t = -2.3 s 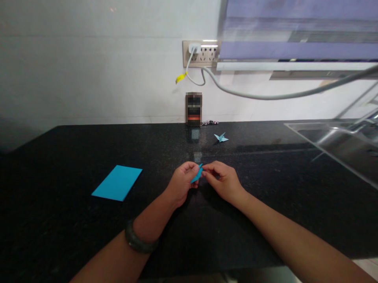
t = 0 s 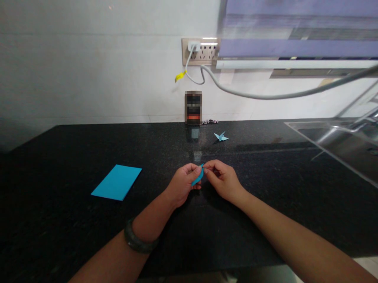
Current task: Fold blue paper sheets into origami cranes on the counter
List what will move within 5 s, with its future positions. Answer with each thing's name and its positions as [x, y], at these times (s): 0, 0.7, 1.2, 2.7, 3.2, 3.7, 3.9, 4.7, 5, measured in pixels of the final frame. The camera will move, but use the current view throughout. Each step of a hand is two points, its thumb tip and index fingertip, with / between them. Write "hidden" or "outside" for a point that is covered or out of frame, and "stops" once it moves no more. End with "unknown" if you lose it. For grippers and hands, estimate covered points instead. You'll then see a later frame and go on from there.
blue origami crane: [199, 176] [197, 169] [196, 169] [204, 175] [204, 172] [204, 171] stops
right hand: [206, 170]/[203, 171] [206, 172]/[205, 173] [206, 174]/[205, 175] [204, 171]/[204, 172] [207, 168]/[207, 167] [207, 168]/[207, 167] [208, 167]/[208, 165] [207, 167]/[206, 170] [206, 167]/[206, 171]

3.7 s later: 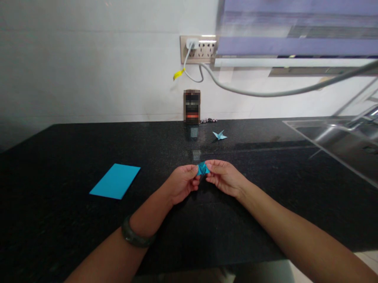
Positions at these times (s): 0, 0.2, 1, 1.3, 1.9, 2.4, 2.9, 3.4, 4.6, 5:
blue origami crane: [203, 169] [203, 169] [202, 167] [202, 167] [203, 166] [204, 165] [202, 163] [203, 164] [224, 141] [225, 141]
left hand: [203, 168]/[199, 174] [203, 170]/[198, 174] [200, 166]/[199, 174] [200, 167]/[197, 174] [200, 166]/[196, 174] [199, 163]/[195, 173] [195, 159]/[192, 169] [195, 159]/[191, 171] [189, 156]/[188, 168] [191, 157]/[190, 168]
right hand: [205, 166]/[206, 165] [206, 165]/[207, 164] [205, 166]/[204, 169] [205, 166]/[205, 169] [206, 163]/[208, 168] [208, 161]/[211, 168] [207, 163]/[210, 167] [208, 162]/[213, 169] [231, 142]/[234, 142] [217, 152]/[219, 157]

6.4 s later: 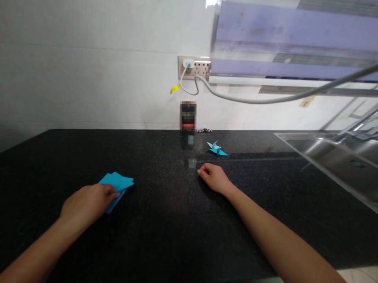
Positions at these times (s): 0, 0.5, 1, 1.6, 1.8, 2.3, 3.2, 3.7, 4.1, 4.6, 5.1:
blue paper sheet: [115, 185] [115, 183] [197, 172] [184, 178] [179, 174] [182, 173] [186, 179] stops
left hand: [117, 193]/[112, 203] [116, 190]/[114, 195] [197, 184]/[198, 170] [182, 172]/[188, 169] [175, 168]/[181, 165] [179, 170]/[184, 165] [188, 178]/[185, 176] stops
right hand: [199, 172]/[202, 176] [200, 171]/[202, 175] [201, 167]/[205, 158] [200, 168]/[202, 155] [204, 180]/[194, 160] [194, 178]/[194, 178] [198, 172]/[200, 175] stops

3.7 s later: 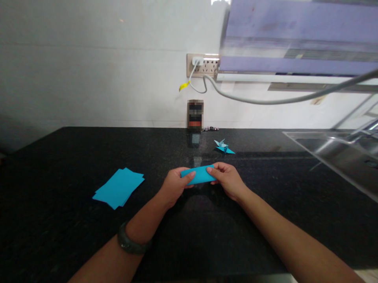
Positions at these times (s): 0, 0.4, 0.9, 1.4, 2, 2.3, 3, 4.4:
left hand: [198, 172]/[194, 172] [198, 173]/[195, 173] [198, 172]/[195, 174] [197, 171]/[195, 174] [196, 175]/[197, 170] [196, 175]/[197, 171] [195, 177]/[196, 180] [195, 172]/[194, 175]
right hand: [207, 169]/[210, 172] [207, 169]/[209, 173] [207, 169]/[209, 173] [207, 168]/[210, 173] [205, 170]/[209, 175] [205, 170]/[209, 174] [205, 174]/[209, 178] [199, 176]/[202, 178]

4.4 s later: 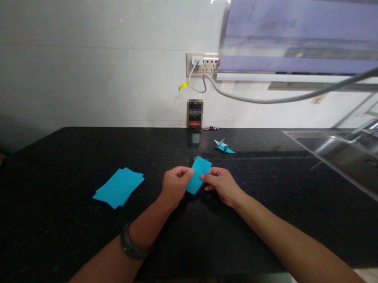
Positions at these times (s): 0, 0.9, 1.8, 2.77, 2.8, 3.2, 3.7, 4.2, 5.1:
blue paper sheet: [198, 175] [199, 182] [200, 183] [200, 184] [199, 184] [200, 183] [200, 186] [200, 186] [194, 179]
left hand: [195, 171]/[194, 175] [195, 181]/[196, 179] [196, 196]/[201, 192] [193, 189]/[201, 178] [193, 189]/[201, 178] [194, 185]/[201, 178] [193, 190]/[188, 183] [199, 184]/[197, 175] [193, 170]/[199, 170]
right hand: [199, 176]/[202, 178] [204, 179]/[210, 183] [213, 172]/[207, 170] [220, 208]/[201, 201] [219, 211]/[200, 206] [209, 178]/[208, 176] [201, 186]/[204, 173] [204, 178]/[207, 178] [206, 185]/[197, 180]

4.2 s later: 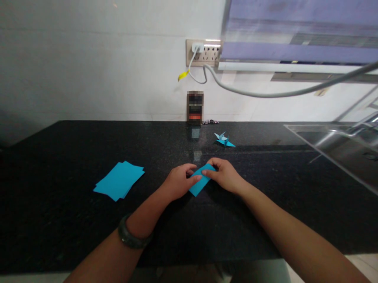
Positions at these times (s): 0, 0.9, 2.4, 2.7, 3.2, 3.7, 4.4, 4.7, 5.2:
blue paper sheet: [201, 179] [195, 172] [197, 167] [197, 168] [197, 167] [199, 170] [202, 187] [204, 194] [200, 186]
left hand: [200, 177]/[197, 168] [193, 163]/[199, 163] [198, 163]/[202, 164] [198, 163]/[202, 164] [197, 163]/[201, 164] [199, 164]/[202, 166] [202, 180]/[204, 181] [203, 185]/[205, 187] [201, 178]/[199, 180]
right hand: [204, 171]/[207, 171] [207, 177]/[197, 173] [202, 168]/[206, 180] [202, 168]/[205, 179] [203, 167]/[206, 176] [206, 164]/[207, 166] [206, 179]/[206, 183] [207, 182]/[207, 187] [205, 180]/[207, 181]

